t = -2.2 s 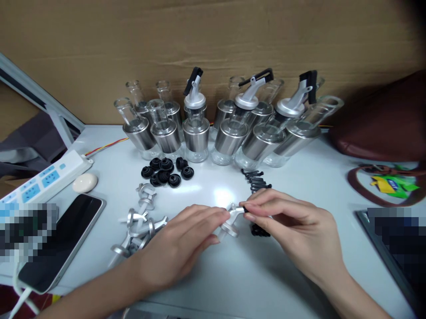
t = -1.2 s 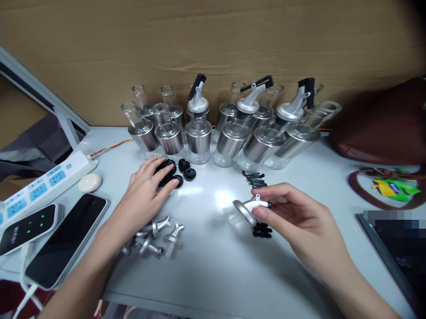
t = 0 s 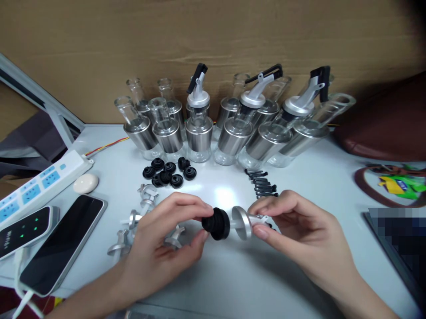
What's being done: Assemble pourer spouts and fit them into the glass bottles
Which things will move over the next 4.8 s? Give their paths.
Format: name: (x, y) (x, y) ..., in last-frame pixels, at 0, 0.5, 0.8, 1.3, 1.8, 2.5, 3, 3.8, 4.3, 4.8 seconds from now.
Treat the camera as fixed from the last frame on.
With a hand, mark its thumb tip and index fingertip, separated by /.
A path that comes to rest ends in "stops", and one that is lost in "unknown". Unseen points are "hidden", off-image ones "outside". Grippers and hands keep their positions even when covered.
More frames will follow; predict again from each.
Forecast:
silver pourer spout body: (247, 222) (243, 227) (240, 226) (237, 225) (233, 225) (218, 221) (227, 222) (217, 223) (216, 231) (215, 235)
black ribbed rubber stopper: (217, 224) (226, 231) (224, 228) (221, 227) (219, 226) (211, 227) (224, 226) (218, 232) (216, 242) (214, 247)
left hand: (200, 231)/(216, 218) (210, 235)/(219, 228) (211, 233)/(217, 233) (208, 230)/(217, 230) (210, 227)/(218, 231) (214, 234)/(215, 222) (217, 236)/(230, 230) (213, 238)/(230, 218) (204, 253)/(230, 219) (200, 262)/(241, 232)
right hand: (247, 223)/(264, 221) (245, 230)/(262, 230) (243, 230)/(259, 230) (237, 233)/(253, 233) (233, 231)/(250, 233) (213, 227)/(214, 223) (231, 228)/(223, 215) (215, 244)/(212, 222) (222, 261)/(214, 234) (219, 262)/(215, 249)

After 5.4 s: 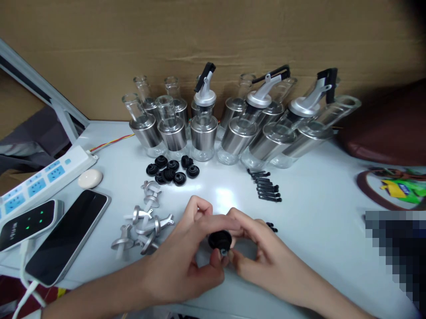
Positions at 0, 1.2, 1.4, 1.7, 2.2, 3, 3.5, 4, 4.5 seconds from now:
silver pourer spout body: hidden (222, 257) (229, 262) (234, 265) (254, 231) (240, 219) (245, 223) (243, 220) (242, 217)
black ribbed rubber stopper: (220, 241) (233, 260) (242, 262) (249, 267) (259, 253) (235, 234) (240, 239) (238, 235) (237, 233)
left hand: (206, 255)/(241, 228) (222, 281)/(199, 283) (226, 287)/(200, 287) (226, 292)/(199, 291) (234, 283)/(213, 294) (227, 234)/(249, 228) (237, 240)/(250, 230) (235, 236)/(249, 225) (234, 235)/(247, 223)
right hand: (228, 259)/(228, 249) (234, 266)/(224, 251) (244, 262)/(228, 248) (250, 270)/(228, 250) (250, 264)/(262, 231) (301, 169)/(295, 169) (281, 175)/(272, 178) (269, 179)/(256, 176) (268, 180)/(254, 173)

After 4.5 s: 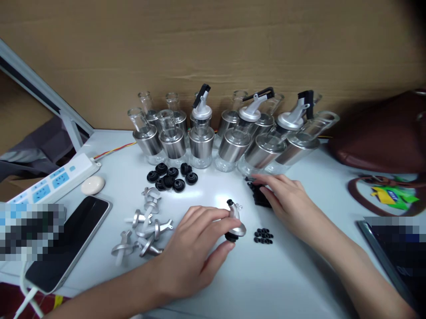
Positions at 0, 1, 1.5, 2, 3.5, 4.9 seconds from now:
silver pourer spout body: (236, 222) (232, 217) (221, 221) (217, 225) (216, 239) (218, 242)
black ribbed rubber stopper: (232, 237) (225, 230) (212, 232) (209, 236) hidden hidden
black plastic lever cap: (264, 205) (265, 206) (273, 209) (235, 232) (230, 240) (232, 247)
left hand: (229, 238)/(241, 227) (219, 233)/(238, 221) (217, 237)/(231, 226) (222, 237)/(226, 233) (232, 249)/(225, 224) (236, 262)/(222, 227)
right hand: (263, 186)/(250, 179) (278, 208)/(287, 217) (283, 206)/(289, 214) (238, 226)/(246, 232) (228, 240)/(237, 235) (230, 249)/(222, 236)

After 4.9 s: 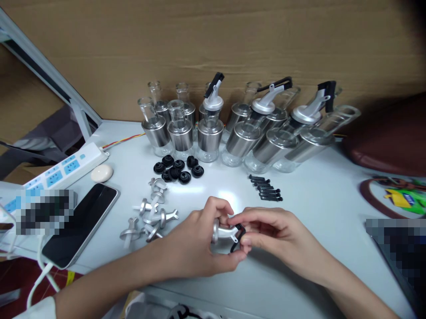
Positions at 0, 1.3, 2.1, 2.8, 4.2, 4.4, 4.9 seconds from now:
left hand: (241, 252)/(228, 219) (236, 247)/(227, 215) (246, 262)/(229, 217) (239, 253)/(230, 216) (245, 253)/(226, 209) (240, 248)/(228, 210) (242, 249)/(227, 212)
right hand: (235, 239)/(228, 227) (235, 239)/(230, 225) (236, 237)/(241, 231) (234, 236)/(223, 226) (234, 232)/(223, 220) stops

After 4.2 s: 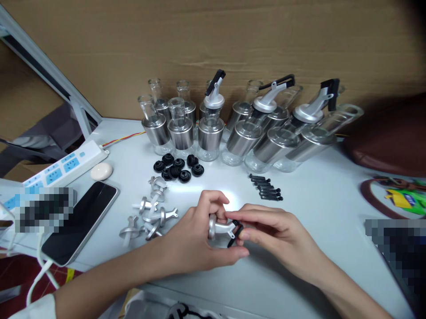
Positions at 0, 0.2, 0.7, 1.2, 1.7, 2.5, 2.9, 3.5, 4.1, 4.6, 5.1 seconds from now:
silver pourer spout body: (219, 229) (219, 229) (220, 231) (220, 230) (222, 223) (223, 214) (224, 214) stops
black plastic lever cap: (235, 234) (235, 235) (235, 235) (235, 234) (240, 223) (238, 220) (237, 222) (236, 222) (234, 222) (233, 222) (235, 219)
left hand: (245, 252)/(226, 207) (240, 247)/(228, 209) (242, 248)/(227, 211) (240, 248)/(226, 207) (229, 235)/(227, 215) (248, 243)/(233, 213) (247, 241)/(234, 213) (251, 241)/(228, 217) (247, 239)/(224, 220) (234, 228)/(226, 222) (233, 226)/(225, 220)
right hand: (234, 231)/(223, 219) (235, 231)/(224, 220) (235, 229)/(223, 220) (235, 230)/(222, 223) (242, 219)/(227, 207) (237, 216)/(227, 205) (237, 217)/(226, 206) (235, 217)/(225, 208) (236, 218)/(224, 207) (234, 218)/(223, 207) (233, 220)/(222, 211)

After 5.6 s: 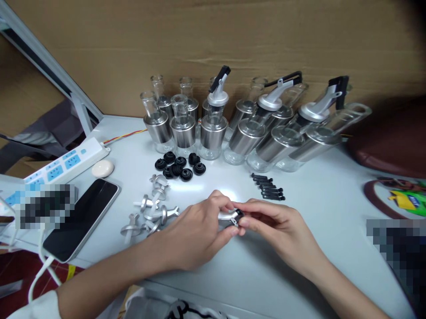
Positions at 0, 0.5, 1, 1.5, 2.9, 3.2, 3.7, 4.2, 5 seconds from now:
silver pourer spout body: (226, 216) (226, 213) (227, 215) (234, 220) (249, 212) (275, 198) (407, 111) hidden (298, 128)
black ribbed rubber stopper: hidden hidden hidden hidden (236, 216) (259, 203) (376, 114) (350, 124) (283, 148)
black plastic lever cap: (238, 217) (236, 217) (239, 222) (244, 224) (263, 202) (299, 187) outside hidden hidden
glass bottle with steel sleeve: (315, 143) (315, 143) (315, 143) (315, 143) (315, 143) (315, 143) (321, 141) (392, 157) (239, 228)
left hand: (233, 225)/(231, 213) (227, 220)/(233, 210) (238, 226)/(235, 210) (251, 237)/(238, 224) (236, 221)/(247, 204) (236, 225)/(238, 207) (232, 230)/(246, 220) (241, 254)/(232, 209) (243, 280)/(221, 186)
right hand: (235, 217)/(225, 209) (237, 218)/(228, 204) (239, 223)/(238, 215) (244, 225)/(242, 218) (248, 206)/(237, 203) (279, 187)/(249, 187) outside/(393, 109) unknown

